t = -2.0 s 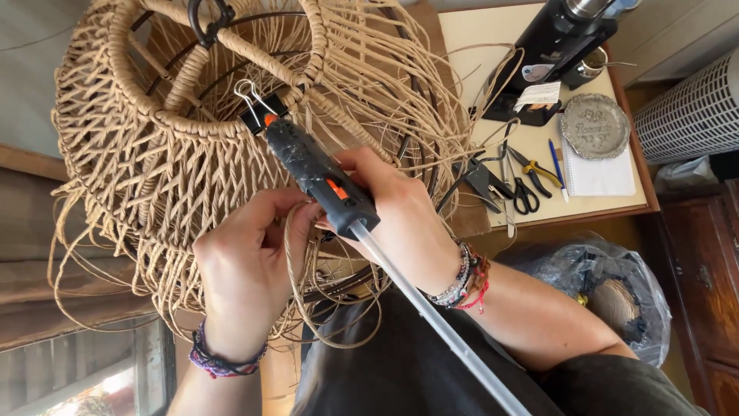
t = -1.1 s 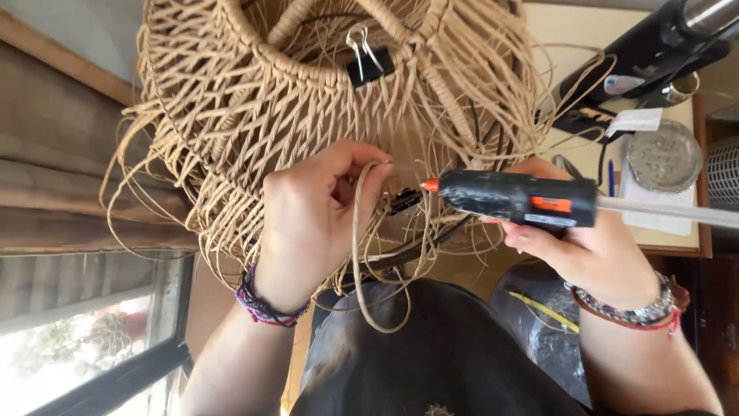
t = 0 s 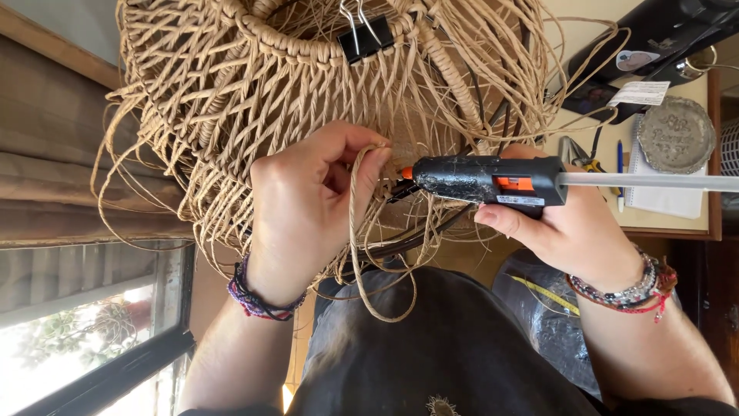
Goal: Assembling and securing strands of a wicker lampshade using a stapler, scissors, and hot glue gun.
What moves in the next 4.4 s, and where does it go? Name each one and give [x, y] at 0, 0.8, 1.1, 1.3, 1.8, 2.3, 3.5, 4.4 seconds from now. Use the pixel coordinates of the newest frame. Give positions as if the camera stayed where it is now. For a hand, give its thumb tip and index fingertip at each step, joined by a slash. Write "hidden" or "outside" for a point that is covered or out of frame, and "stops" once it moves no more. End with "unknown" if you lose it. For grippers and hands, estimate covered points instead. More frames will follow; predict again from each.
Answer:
looped tan wicker strand: [356, 266] [351, 264] [348, 263] [348, 262] [345, 264] [330, 262] stops
left hand: [383, 150]/[380, 149] [383, 151]/[380, 150] [384, 153]/[381, 152] [383, 154]/[382, 153] [381, 156]/[381, 152] [372, 162]/[373, 152] stops
right hand: [484, 217]/[486, 192] [480, 211]/[489, 195] [480, 210]/[484, 180] [475, 207]/[485, 177] [478, 211]/[482, 184] [472, 209]/[474, 171] [473, 218]/[484, 176] [463, 220]/[470, 179]

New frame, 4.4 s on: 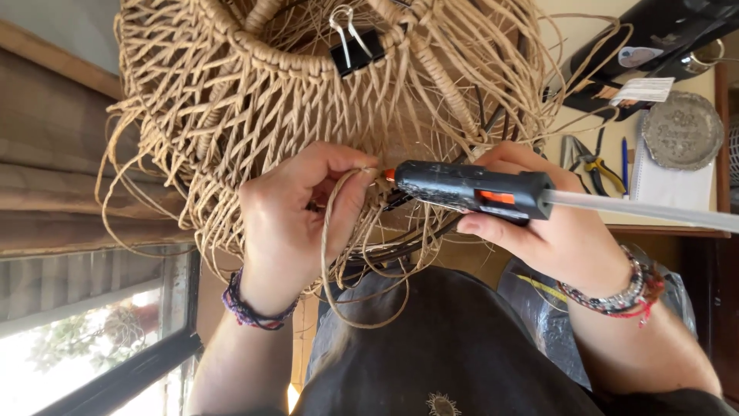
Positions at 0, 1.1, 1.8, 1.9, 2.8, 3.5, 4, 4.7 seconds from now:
black and orange hot glue gun: [473, 191] [542, 183] [413, 87] [425, 76] [430, 84] [462, 75] [470, 82] [476, 78]
looped tan wicker strand: [324, 275] [326, 292] [322, 290] [343, 281] [390, 271] [419, 260] [445, 259] [447, 254]
left hand: [368, 173]/[366, 163] [371, 195]/[363, 189] [385, 174]/[374, 156] [379, 172]/[360, 146] [417, 207]/[372, 138] [396, 191]/[365, 142] [395, 190]/[377, 122] [356, 191]/[357, 184]
right hand: [460, 228]/[467, 186] [468, 224]/[464, 211] [376, 168]/[392, 142] [383, 170]/[390, 157] [386, 163]/[392, 159] [398, 156]/[403, 152] [406, 162]/[410, 153] [404, 156]/[416, 139]

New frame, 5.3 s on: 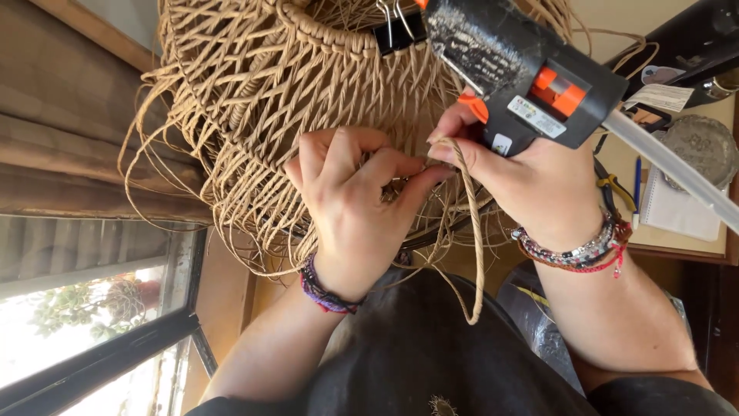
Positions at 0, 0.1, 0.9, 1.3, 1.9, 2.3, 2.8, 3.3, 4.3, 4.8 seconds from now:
black and orange hot glue gun: [522, 76] [521, 77] [522, 57] [518, 57] [535, 63] [532, 63] [526, 68] [512, 86] [525, 75] [525, 74]
looped tan wicker strand: [478, 236] [481, 235] [514, 223] [515, 222] [527, 221] [529, 223] [524, 224] [529, 214] [530, 208] [528, 203]
left hand: [451, 164]/[413, 174] [449, 167]/[409, 175] [430, 157]/[414, 154] [386, 155]/[391, 137] [431, 164]/[413, 169] [425, 161]/[414, 168] [436, 181]/[436, 140] [445, 163]/[436, 179] [432, 156]/[423, 171] [440, 149]/[428, 170]
right hand: [436, 142]/[448, 132] [441, 146]/[456, 113] [443, 138]/[467, 94] [441, 135]/[462, 93] [446, 138]/[473, 97] [448, 140]/[473, 97] [446, 140]/[466, 101] [443, 155]/[447, 144] [444, 146]/[462, 117] [445, 146]/[460, 112]

